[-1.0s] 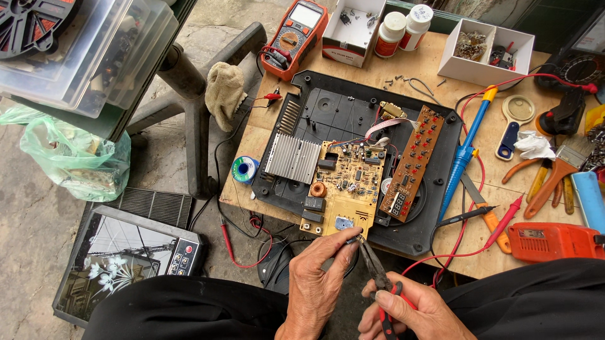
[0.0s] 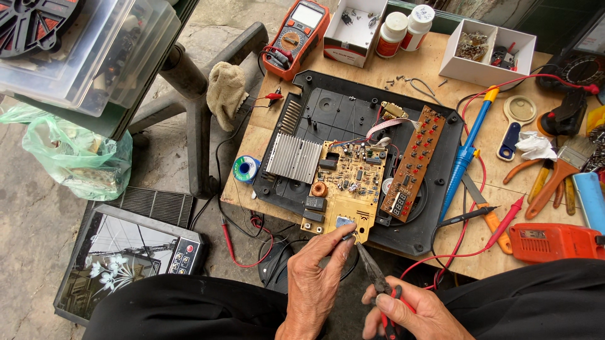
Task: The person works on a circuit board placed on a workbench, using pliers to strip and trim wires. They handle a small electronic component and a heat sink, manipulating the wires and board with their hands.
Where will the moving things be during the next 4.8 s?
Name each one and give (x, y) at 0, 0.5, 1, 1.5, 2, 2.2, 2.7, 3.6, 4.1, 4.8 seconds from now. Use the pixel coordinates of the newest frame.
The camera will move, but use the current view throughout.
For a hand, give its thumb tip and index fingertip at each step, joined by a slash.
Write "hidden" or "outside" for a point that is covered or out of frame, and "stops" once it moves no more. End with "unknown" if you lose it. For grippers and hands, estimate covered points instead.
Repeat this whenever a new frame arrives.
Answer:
red and black needle-nose pliers: (381, 284) (381, 279) (383, 280) (380, 285) (381, 281) (381, 281) (380, 279) (479, 195) (475, 178) (475, 178)
small black electronic component: (349, 237) (352, 239) (351, 240) (349, 238) (351, 239) (350, 239) (350, 239) (344, 235) (364, 235) (364, 229)
left hand: (351, 243)/(354, 227) (354, 246)/(358, 229) (354, 246)/(358, 230) (352, 246)/(356, 228) (354, 246)/(356, 229) (354, 246)/(356, 229) (354, 246)/(357, 229) (343, 245)/(339, 229) (360, 243)/(358, 237) (361, 235)/(363, 235)
right hand: (379, 295)/(364, 298) (378, 289)/(364, 294) (380, 288)/(367, 298) (376, 292)/(363, 299) (376, 289)/(364, 297) (376, 289)/(363, 297) (376, 286)/(363, 298) (468, 207)/(461, 226) (460, 198)/(466, 190) (376, 232)/(373, 234)

